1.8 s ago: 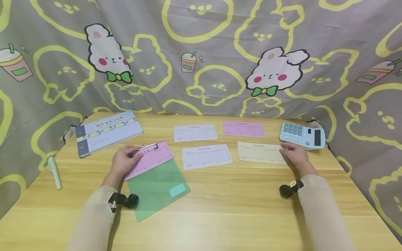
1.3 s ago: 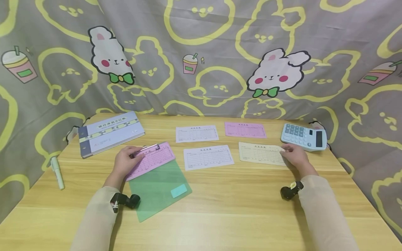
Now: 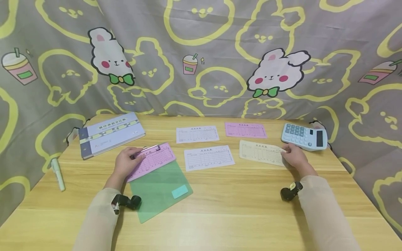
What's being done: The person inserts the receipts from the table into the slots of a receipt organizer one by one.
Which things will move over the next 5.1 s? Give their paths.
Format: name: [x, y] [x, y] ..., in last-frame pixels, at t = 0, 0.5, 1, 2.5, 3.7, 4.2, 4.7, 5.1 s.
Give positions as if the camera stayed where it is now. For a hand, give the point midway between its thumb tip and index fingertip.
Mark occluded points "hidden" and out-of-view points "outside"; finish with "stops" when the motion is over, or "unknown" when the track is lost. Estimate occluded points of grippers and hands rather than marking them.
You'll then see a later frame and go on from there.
yellow receipt: [263, 153] [262, 151] [266, 148] [264, 140] [178, 141] [156, 152] [146, 161] [146, 165]
right hand: [285, 152] [286, 152] [296, 146] [290, 144] [202, 138] [180, 148] [170, 155] [171, 158]

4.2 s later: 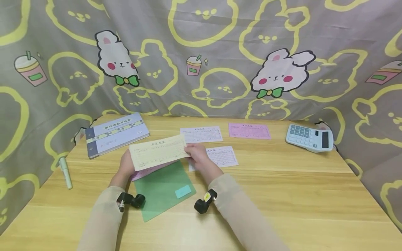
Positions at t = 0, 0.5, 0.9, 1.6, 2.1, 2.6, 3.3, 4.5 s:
yellow receipt: [160, 152] [150, 161] [150, 165] [152, 167] [152, 168] [154, 171] [155, 167] [151, 166]
right hand: [183, 148] [173, 155] [175, 158] [175, 159] [175, 159] [176, 159] [176, 160] [168, 163]

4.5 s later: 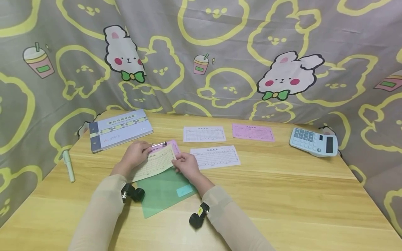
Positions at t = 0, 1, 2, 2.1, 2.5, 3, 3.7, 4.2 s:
right hand: [172, 161] [178, 158] [179, 159] [178, 159] [178, 159] [188, 150] [235, 142] [235, 147]

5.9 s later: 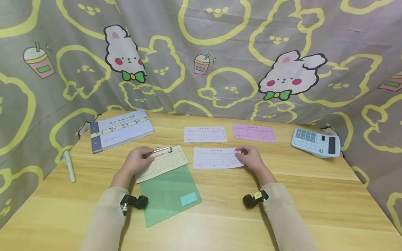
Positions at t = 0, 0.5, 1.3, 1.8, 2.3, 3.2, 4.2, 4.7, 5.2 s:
white receipt: [218, 158] [220, 158] [220, 164] [220, 164] [220, 164] [173, 157] [171, 167] [173, 164] [167, 157]
right hand: [237, 153] [242, 150] [240, 154] [241, 153] [241, 153] [196, 146] [193, 163] [196, 158] [194, 159]

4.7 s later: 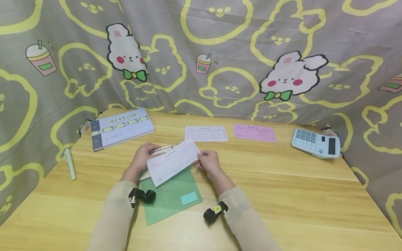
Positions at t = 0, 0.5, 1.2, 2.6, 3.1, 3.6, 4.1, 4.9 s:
white receipt: [174, 162] [169, 156] [166, 174] [166, 174] [166, 169] [165, 168] [165, 164] [165, 162]
right hand: [197, 157] [195, 158] [194, 168] [191, 166] [192, 164] [189, 163] [188, 161] [186, 159]

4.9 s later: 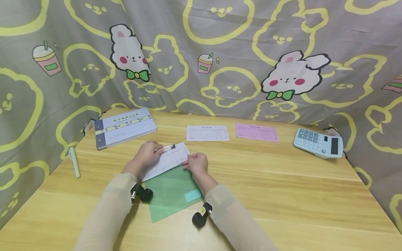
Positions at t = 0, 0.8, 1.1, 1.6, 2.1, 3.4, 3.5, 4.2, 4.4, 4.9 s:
right hand: [188, 158] [187, 158] [189, 158] [205, 147] [220, 133] [227, 139] stops

